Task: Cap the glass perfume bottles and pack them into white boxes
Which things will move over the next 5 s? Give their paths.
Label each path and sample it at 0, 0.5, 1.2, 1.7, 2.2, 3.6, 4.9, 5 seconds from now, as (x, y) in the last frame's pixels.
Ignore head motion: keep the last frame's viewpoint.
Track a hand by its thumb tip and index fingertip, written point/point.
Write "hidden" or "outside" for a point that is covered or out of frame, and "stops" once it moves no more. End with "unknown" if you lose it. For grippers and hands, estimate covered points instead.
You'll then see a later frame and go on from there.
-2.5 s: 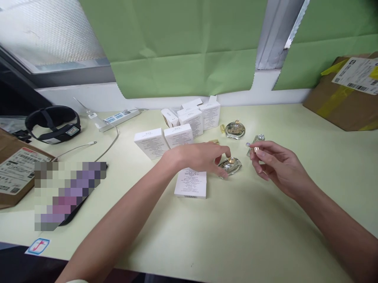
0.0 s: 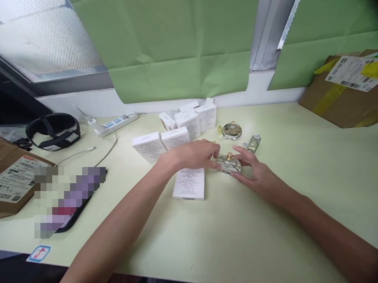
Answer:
round glass perfume bottle: (229, 164) (228, 166) (227, 165) (227, 165) (230, 166) (229, 164) (244, 146) (252, 119)
gold bottle cap: (211, 143) (211, 143) (211, 143) (211, 143) hidden (230, 149) (259, 129) (274, 95)
white perfume box: (189, 183) (189, 183) (189, 183) (192, 180) (200, 160) (192, 187) (206, 162) (212, 147)
left hand: (224, 168)/(216, 160) (221, 158)/(231, 162) (206, 161)/(209, 155) (196, 166)/(192, 162) (201, 151)/(194, 151) (230, 147)/(230, 149) (208, 154)/(203, 153) (215, 147)/(211, 148)
right hand: (234, 174)/(232, 148) (237, 170)/(227, 156) (236, 169)/(226, 156) (233, 170)/(224, 153) (236, 168)/(226, 154) (234, 168)/(232, 143) (249, 149)/(256, 122) (256, 128)/(272, 89)

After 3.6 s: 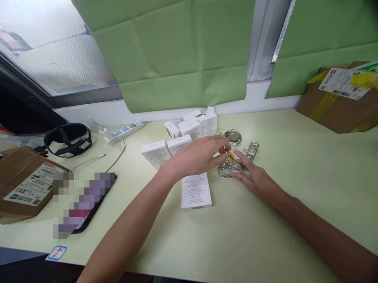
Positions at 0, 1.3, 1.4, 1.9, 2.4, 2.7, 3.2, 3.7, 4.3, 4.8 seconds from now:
round glass perfume bottle: (230, 169) (242, 153) (247, 131) (230, 117) (220, 136) (218, 141) (217, 145) (215, 147) (215, 151) (216, 154)
gold bottle cap: (230, 156) (255, 137) (264, 109) (239, 90) (222, 115) (219, 122) (216, 129) (212, 133) (213, 137) (214, 143)
white perfume box: (196, 190) (208, 168) (213, 155) (216, 156) (215, 158) (216, 164) (215, 166) (214, 167) stops
left hand: (229, 154)/(229, 156) (210, 160)/(205, 160) (216, 154)/(212, 155) (222, 150)/(222, 154) (212, 154)/(212, 148) (213, 157)/(211, 153) (214, 159)/(210, 154) (212, 160)/(210, 154) (215, 157)/(217, 149) (218, 159)/(212, 154)
right hand: (234, 173)/(232, 150) (246, 156)/(252, 131) (251, 138)/(262, 105) (235, 122)/(241, 81) (227, 140)/(221, 111) (227, 141)/(219, 118) (227, 144)/(214, 124) (221, 148)/(210, 124) (221, 152)/(211, 142) (221, 156)/(217, 153)

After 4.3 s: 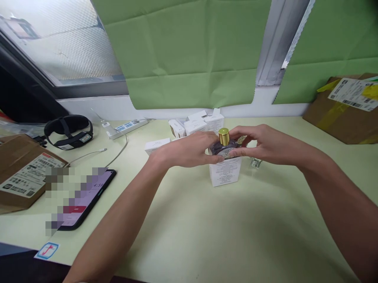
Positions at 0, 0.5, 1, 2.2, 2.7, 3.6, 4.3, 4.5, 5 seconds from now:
round glass perfume bottle: (224, 152) (226, 155) (225, 155) (227, 158) (224, 161) hidden hidden hidden hidden
gold bottle cap: (224, 137) (225, 144) (224, 144) (229, 153) (227, 157) (226, 160) stops
left hand: (225, 158)/(226, 150) (228, 161)/(221, 155) (224, 161)/(219, 154) (225, 164)/(221, 157) (225, 165)/(220, 159) (222, 164)/(225, 157) (220, 163)/(228, 154) (223, 154)/(223, 155) (219, 155)/(230, 138)
right hand: (231, 153)/(220, 142) (232, 158)/(226, 155) (230, 157)/(223, 148) (230, 151)/(231, 152) (227, 154)/(233, 161) (237, 153)/(234, 156) (247, 162)/(241, 162) (247, 162)/(243, 163) (241, 168)/(237, 164)

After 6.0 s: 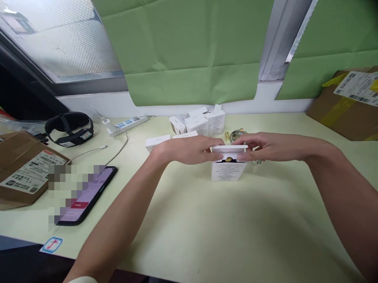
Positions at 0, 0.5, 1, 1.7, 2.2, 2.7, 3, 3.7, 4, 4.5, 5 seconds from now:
white perfume box: (229, 168) (227, 169) (228, 168) (229, 168) (228, 168) (231, 164) (239, 161) (224, 140) (217, 126) (215, 134) (215, 134)
left hand: (224, 157)/(221, 158) (226, 159)/(229, 154) (223, 161)/(228, 155) (229, 158)/(224, 161) (233, 157)/(219, 165) (240, 159)/(241, 150) (257, 172)/(250, 142) (228, 135)/(224, 128) (222, 121)/(222, 111) (204, 103)/(198, 100) (179, 120)/(171, 117)
right hand: (241, 160)/(233, 155) (240, 163)/(228, 156) (240, 161)/(229, 156) (240, 164)/(228, 158) (236, 161)/(228, 160) (244, 144)/(236, 141) (282, 114)/(275, 112) (306, 105)/(297, 107) stops

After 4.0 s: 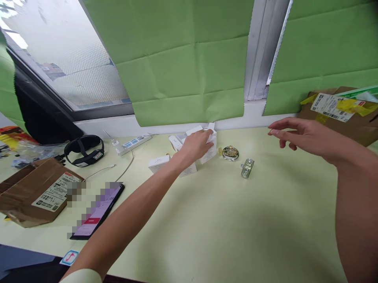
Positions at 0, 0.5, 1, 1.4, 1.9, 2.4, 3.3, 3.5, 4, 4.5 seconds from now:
white perfume box: (175, 142) (176, 143) (177, 144) (168, 137) (217, 182) (222, 178) (222, 171) stops
left hand: (211, 143)/(212, 134) (196, 128)/(192, 124) (178, 140)/(171, 137) (169, 132)/(161, 122) (207, 171)/(202, 155) (209, 178)/(211, 167) (215, 185)/(209, 164) (222, 195)/(219, 172) (219, 190)/(217, 171) (219, 190)/(217, 171)
right hand: (271, 133)/(270, 132) (273, 132)/(271, 131) (274, 132)/(272, 131) (277, 128)/(272, 126) (223, 199)/(214, 175) (220, 194)/(222, 168) (229, 192)/(227, 166) (232, 186)/(230, 164) (232, 192)/(229, 164) (231, 193)/(229, 163)

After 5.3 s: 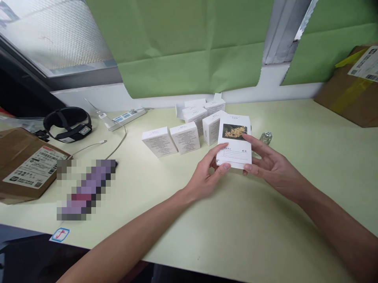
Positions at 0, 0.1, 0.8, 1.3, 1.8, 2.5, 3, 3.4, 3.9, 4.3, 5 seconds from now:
white perfume box: (234, 141) (233, 141) (234, 141) (234, 142) (234, 143) (236, 142) (223, 164) (221, 180) (215, 175) stops
round glass perfume bottle: (241, 127) (241, 127) (241, 127) (241, 127) (241, 127) (241, 127) (241, 127) (241, 127) (240, 127) (275, 105) (269, 122)
left hand: (228, 165)/(226, 145) (227, 164)/(227, 145) (226, 164)/(226, 148) (224, 165)/(225, 149) (227, 167)/(227, 150) (226, 166)/(229, 151) (213, 156)/(217, 147) (223, 160)/(227, 160) (208, 116)/(208, 110) (212, 126)/(212, 125) (206, 104)/(203, 97)
right hand: (246, 166)/(243, 135) (246, 169)/(243, 135) (244, 173)/(242, 139) (242, 171)/(240, 141) (243, 173)/(241, 143) (244, 170)/(241, 149) (236, 187)/(227, 167) (318, 114)/(303, 125) (241, 129)/(241, 123) (280, 103)/(281, 102) (272, 119)/(271, 120)

